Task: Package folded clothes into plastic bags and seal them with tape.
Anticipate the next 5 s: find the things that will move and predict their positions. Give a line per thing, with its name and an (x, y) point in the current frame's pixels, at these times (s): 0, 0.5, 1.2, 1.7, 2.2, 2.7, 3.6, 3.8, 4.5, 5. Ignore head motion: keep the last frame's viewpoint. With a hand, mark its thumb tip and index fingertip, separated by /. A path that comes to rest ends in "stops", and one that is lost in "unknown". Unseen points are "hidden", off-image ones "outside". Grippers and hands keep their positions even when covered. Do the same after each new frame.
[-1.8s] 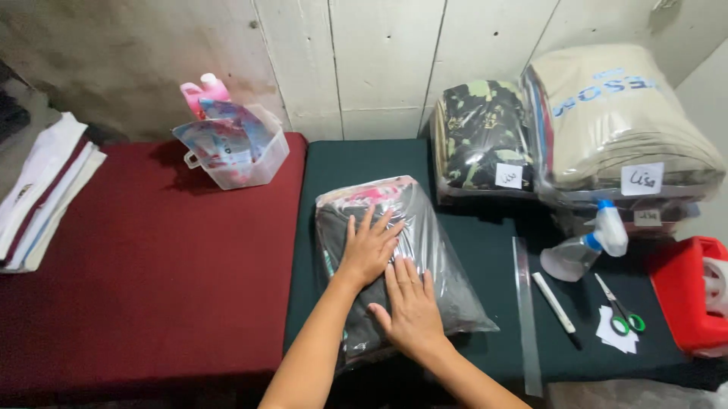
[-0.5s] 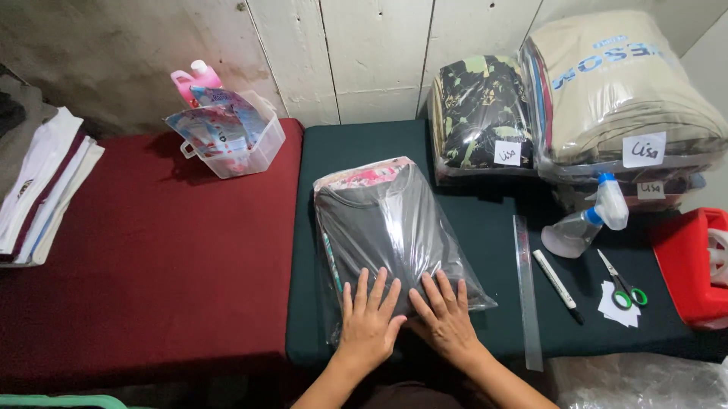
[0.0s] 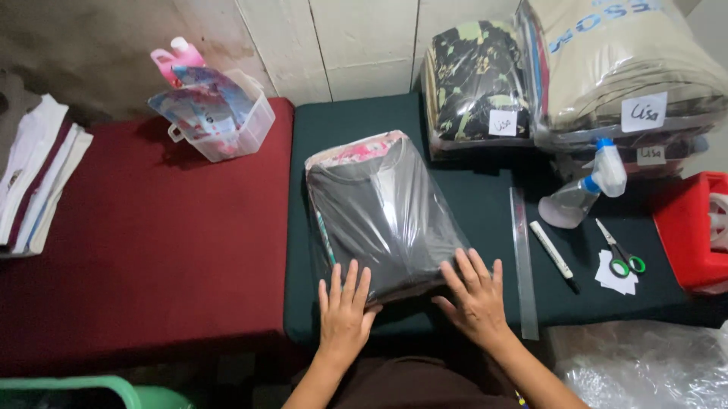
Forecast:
clear plastic ruler: (523, 264) (523, 264) (514, 249) (450, 271) (378, 269) (375, 270) stops
plastic bag of folded clothes with dark gray shirt on top: (381, 218) (369, 213) (369, 217) (367, 213) (368, 214) (371, 211) stops
left hand: (376, 307)/(367, 267) (363, 287)/(364, 255) (335, 303)/(331, 301) (337, 300)/(333, 297) (328, 303)/(324, 294) (325, 287)/(326, 285) (347, 299)/(344, 299) (343, 295)/(340, 294) (356, 303)/(356, 294) (345, 295)/(332, 288)
right hand: (439, 300)/(444, 264) (409, 271)/(396, 255) (515, 268)/(525, 251) (423, 282)/(419, 271) (368, 283)/(361, 273) stops

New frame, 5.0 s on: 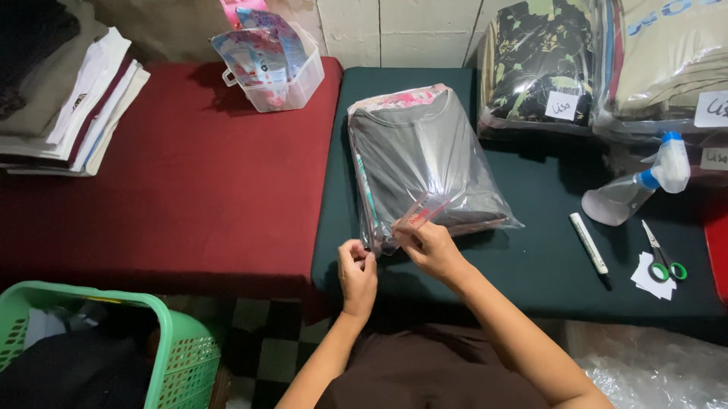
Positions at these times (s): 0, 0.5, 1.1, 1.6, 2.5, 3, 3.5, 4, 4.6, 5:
clear plastic ruler: (412, 220) (416, 226) (428, 229) (448, 175) (373, 165) (433, 172) (358, 244) (430, 234) (515, 197) (523, 220)
plastic bag of folded clothes with dark gray shirt on top: (422, 166) (422, 163) (420, 162) (400, 163) (388, 165) (389, 164) (400, 165) (402, 162) (410, 163) (408, 169)
left hand: (372, 252)/(362, 243) (364, 241)/(364, 237) (370, 255)/(362, 229) (367, 248)/(369, 241) (362, 240)/(360, 233) (354, 250)/(355, 241) (366, 239)/(365, 231) (371, 248)/(369, 246) (360, 248)/(364, 246) (357, 252)/(355, 243)
right hand: (398, 239)/(396, 226) (400, 246)/(397, 238) (404, 249)/(400, 240) (410, 217)/(409, 212) (368, 215)/(368, 209) (381, 206)/(375, 198) (386, 260)/(388, 252) (411, 244)/(405, 241) (489, 223)/(491, 207) (512, 232)/(532, 212)

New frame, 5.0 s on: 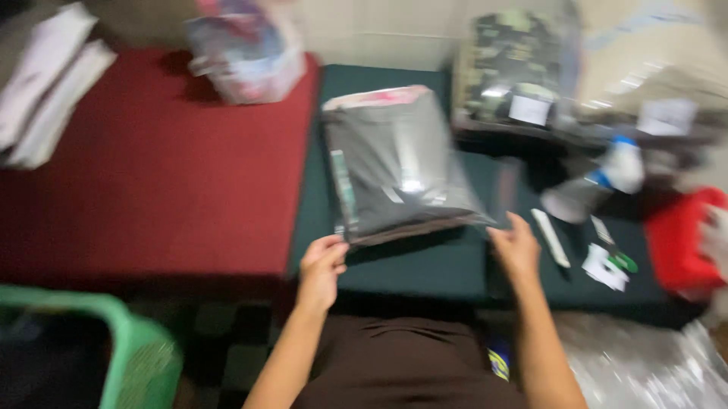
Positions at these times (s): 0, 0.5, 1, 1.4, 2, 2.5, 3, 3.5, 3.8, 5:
strip of clear tape: hidden hidden hidden hidden outside (671, 273) (585, 232) (441, 223) (405, 232) (353, 221)
left hand: (343, 247)/(340, 238) (320, 240)/(317, 234) (313, 245)/(311, 244) (315, 246)/(314, 244) (318, 244)/(316, 239) (321, 247)/(320, 243) (338, 252)/(339, 244) (357, 249)/(349, 236) (355, 264)/(351, 239) (361, 258)/(351, 247)
right hand: (491, 232)/(509, 214) (635, 266)/(639, 262) outside outside outside outside (596, 241)/(600, 229) (453, 229)/(447, 219) (416, 245)/(412, 243) (361, 226)/(359, 224)

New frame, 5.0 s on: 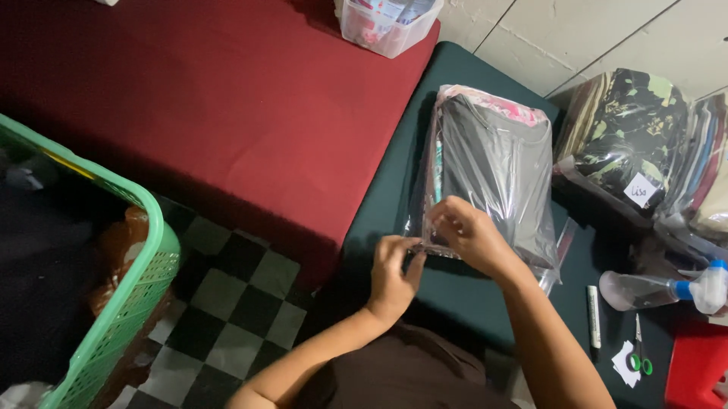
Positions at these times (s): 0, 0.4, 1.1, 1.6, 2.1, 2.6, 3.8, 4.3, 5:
strip of clear tape: (430, 216) (494, 224) (511, 225) (420, 205) (423, 210) (429, 215) (397, 231) stops
left hand: (422, 255)/(417, 241) (454, 238)/(453, 235) (473, 251)/(474, 235) (488, 288)/(487, 249) (435, 269)/(436, 269) (416, 247)/(423, 237) (387, 242)/(418, 239) (410, 270)/(416, 240) (402, 249)/(420, 243)
right hand: (437, 225)/(436, 222) (497, 230)/(496, 224) (516, 230)/(515, 222) (426, 214)/(424, 199) (428, 218)/(430, 210) (436, 223)/(435, 217) (409, 238)/(406, 232) (413, 232)/(416, 228) (423, 242)/(425, 239)

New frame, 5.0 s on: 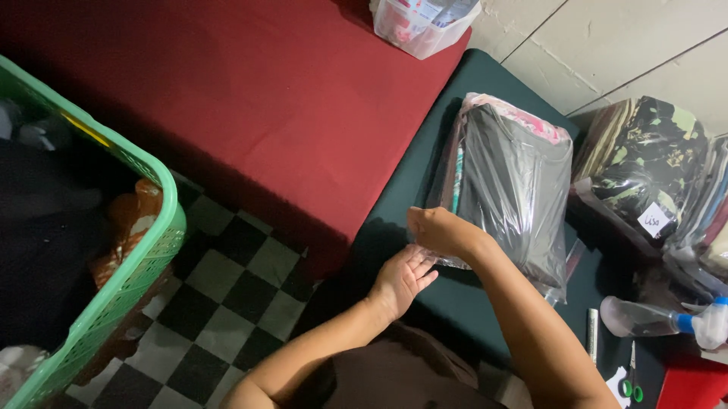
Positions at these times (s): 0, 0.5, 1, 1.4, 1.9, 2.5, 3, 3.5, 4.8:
strip of clear tape: (409, 227) (435, 221) hidden hidden hidden hidden hidden hidden hidden
left hand: (410, 245)/(426, 241) (414, 248)/(415, 236) (432, 255)/(419, 228) (429, 250)/(427, 251) (431, 264)/(438, 255) (433, 269)/(444, 253) (445, 287)/(448, 253) stops
right hand: (431, 241)/(432, 237) (441, 225)/(447, 221) (450, 273)/(451, 262) (440, 271)/(442, 252) (444, 273)/(444, 247) (467, 266)/(462, 249) (430, 228)/(424, 210) (427, 227)/(415, 214) (420, 241)/(425, 216)

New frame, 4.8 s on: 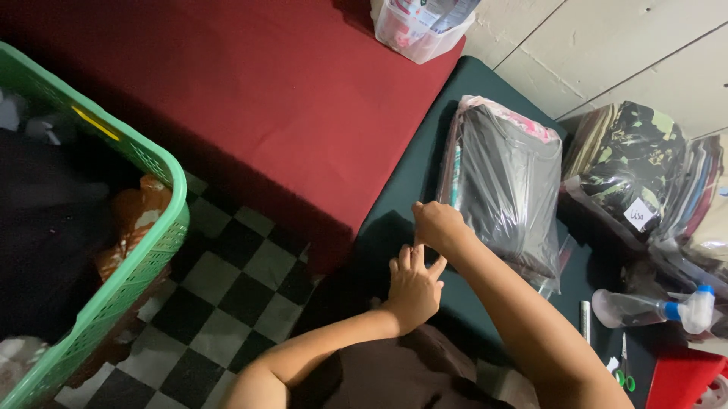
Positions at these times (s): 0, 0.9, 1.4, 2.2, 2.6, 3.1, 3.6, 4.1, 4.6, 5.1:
clear plastic ruler: (551, 281) (551, 281) (551, 281) (551, 281) (551, 281) (551, 281) (551, 281) (551, 281) (539, 303) (579, 324)
plastic bag of folded clothes with dark gray shirt on top: (502, 189) (502, 191) (502, 188) (501, 186) (501, 186) (504, 187) (510, 185) (502, 188) (515, 198) (519, 199)
left hand: (440, 284)/(445, 248) (437, 287)/(444, 256) (438, 287)/(446, 255) (438, 286)/(448, 250) (437, 286)/(448, 248) (433, 285)/(444, 253) (433, 282)/(446, 249) (416, 274)/(432, 249) (427, 263)/(426, 249) (430, 254)/(425, 253)
right hand: (418, 241)/(423, 217) (419, 238)/(422, 218) (413, 246)/(418, 223) (433, 240)/(435, 216) (442, 230)/(447, 223) (440, 241)/(445, 236) (487, 252)/(488, 236) (534, 315)/(545, 307) (521, 306)/(524, 302) (502, 298)/(503, 293)

